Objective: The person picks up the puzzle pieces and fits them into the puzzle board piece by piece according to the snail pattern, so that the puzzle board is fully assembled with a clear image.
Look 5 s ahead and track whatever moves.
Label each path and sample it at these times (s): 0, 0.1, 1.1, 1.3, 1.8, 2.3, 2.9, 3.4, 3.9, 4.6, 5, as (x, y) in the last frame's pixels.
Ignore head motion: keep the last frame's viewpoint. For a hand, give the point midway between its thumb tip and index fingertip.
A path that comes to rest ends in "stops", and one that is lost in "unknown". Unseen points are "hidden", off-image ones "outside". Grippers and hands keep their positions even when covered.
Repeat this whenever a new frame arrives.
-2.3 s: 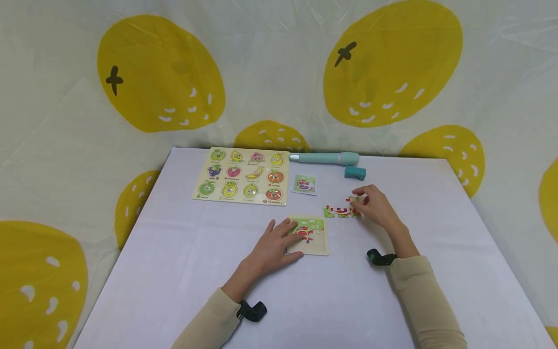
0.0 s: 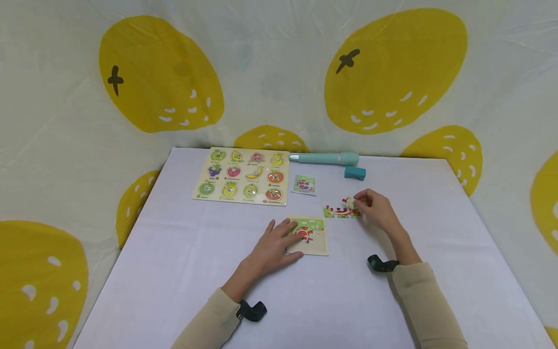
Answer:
pale green puzzle piece with red tab: (350, 203) (347, 205) (324, 226) (321, 230) (317, 234) stops
right hand: (362, 201) (359, 203) (336, 225) (332, 228) (328, 232) (321, 236) (321, 235) (327, 222) (333, 212) stops

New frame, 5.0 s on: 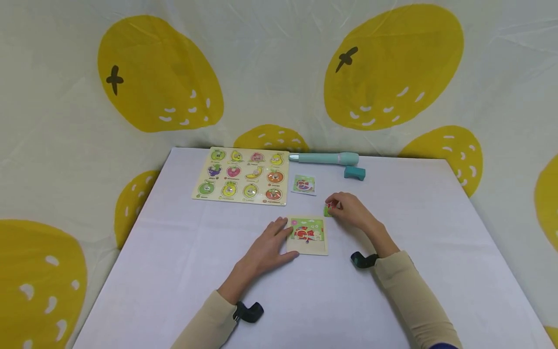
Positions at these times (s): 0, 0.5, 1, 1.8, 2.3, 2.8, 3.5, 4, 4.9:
green corner puzzle piece: (329, 209) (327, 210) (317, 221) (300, 239) (296, 243) stops
right hand: (333, 208) (333, 207) (323, 216) (305, 235) (301, 239) (301, 241) (301, 240) (309, 232) (340, 210)

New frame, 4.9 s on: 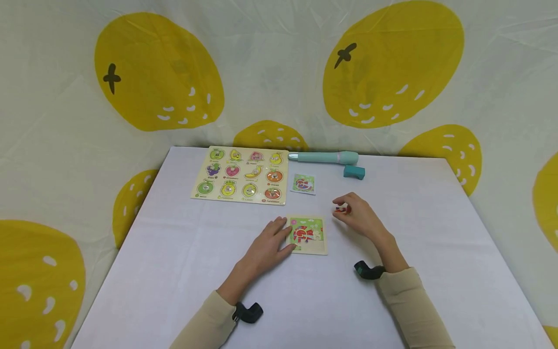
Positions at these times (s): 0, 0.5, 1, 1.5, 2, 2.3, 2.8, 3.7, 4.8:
purple and red striped puzzle piece: (341, 209) (341, 210) (340, 211) (339, 212) (335, 216) (326, 221) (315, 234) (305, 243) (305, 245)
right hand: (340, 209) (346, 211) (346, 212) (346, 213) (342, 214) (335, 219) (323, 232) (311, 243) (311, 243)

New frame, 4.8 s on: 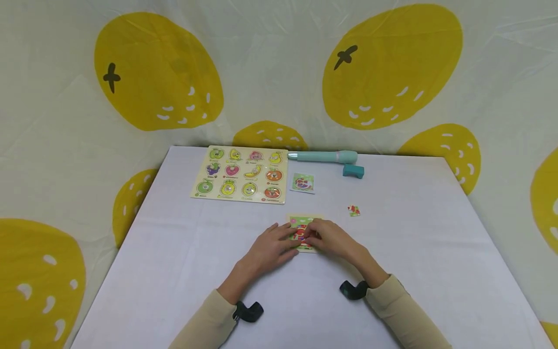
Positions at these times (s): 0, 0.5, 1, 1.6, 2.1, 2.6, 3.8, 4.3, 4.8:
green and orange corner puzzle piece: (354, 210) (354, 210) (354, 209) (355, 208) (355, 208) (355, 208) (351, 211) (338, 225) (326, 235)
right hand: (311, 241) (321, 230) (336, 217) (355, 210) (358, 210) (358, 209) (358, 209) (343, 222) (332, 232)

